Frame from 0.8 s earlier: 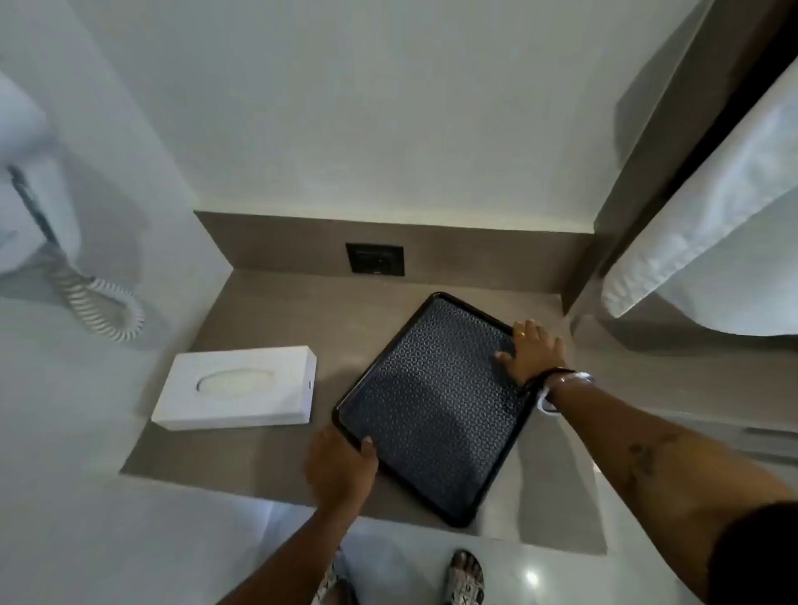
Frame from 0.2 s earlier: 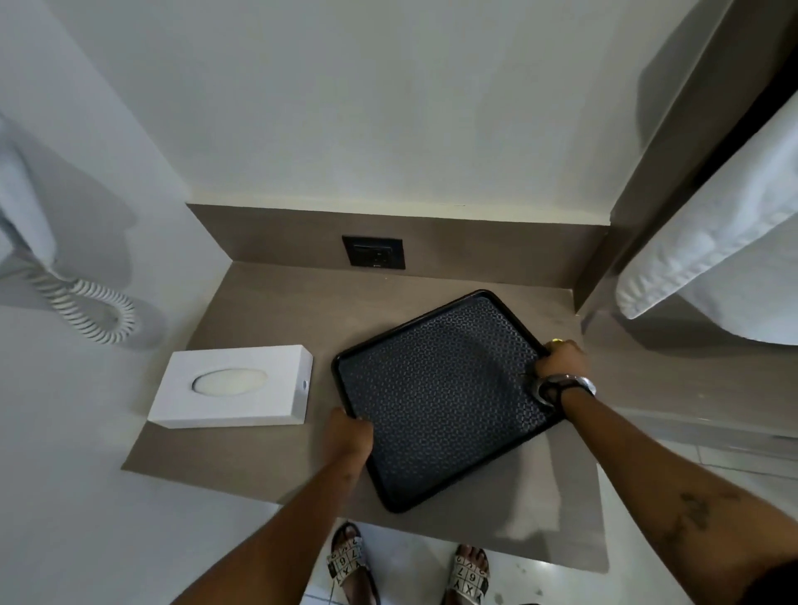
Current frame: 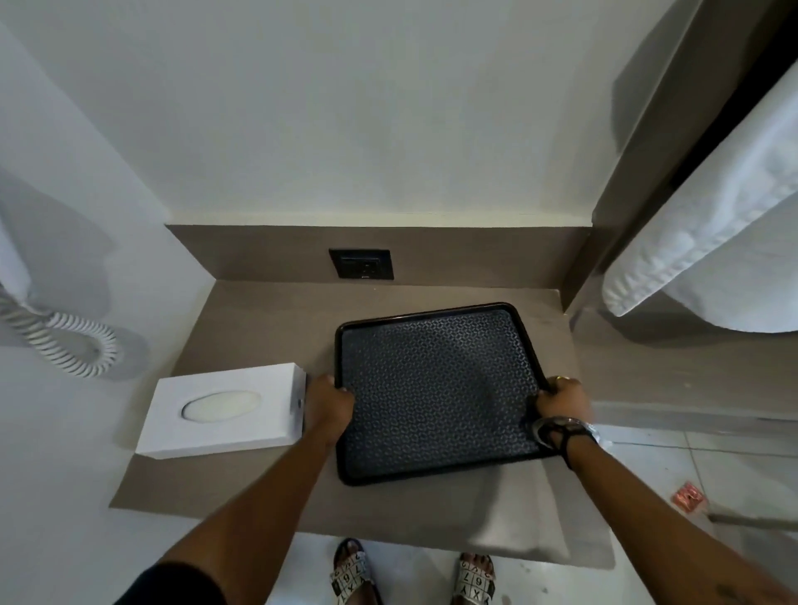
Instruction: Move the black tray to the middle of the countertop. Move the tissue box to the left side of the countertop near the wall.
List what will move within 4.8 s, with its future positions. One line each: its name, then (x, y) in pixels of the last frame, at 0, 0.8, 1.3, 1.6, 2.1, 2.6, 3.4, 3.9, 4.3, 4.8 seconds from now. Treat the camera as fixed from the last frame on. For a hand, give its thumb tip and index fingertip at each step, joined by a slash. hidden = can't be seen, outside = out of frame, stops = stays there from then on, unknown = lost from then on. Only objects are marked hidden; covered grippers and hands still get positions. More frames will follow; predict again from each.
black textured tray: (439, 390) (427, 400) (429, 398) (430, 392) (431, 349) stops
white tissue box: (224, 409) (224, 409) (224, 409) (224, 409) (224, 409) (224, 409) (226, 406) (236, 406) (226, 374) (216, 367)
left hand: (341, 394)/(344, 401) (356, 398)/(329, 383) (398, 512)/(387, 453) (399, 502)/(389, 445) (405, 441)/(394, 397) (402, 434)/(393, 387) (264, 448)/(258, 371) (223, 454)/(241, 369) (248, 403)/(209, 336) (247, 370)/(186, 344)
right hand: (544, 399)/(539, 398) (513, 435)/(540, 425) (419, 514)/(450, 471) (416, 508)/(451, 463) (419, 445)/(450, 407) (421, 434)/(451, 394) (305, 502)/(331, 444) (292, 501)/(319, 440) stops

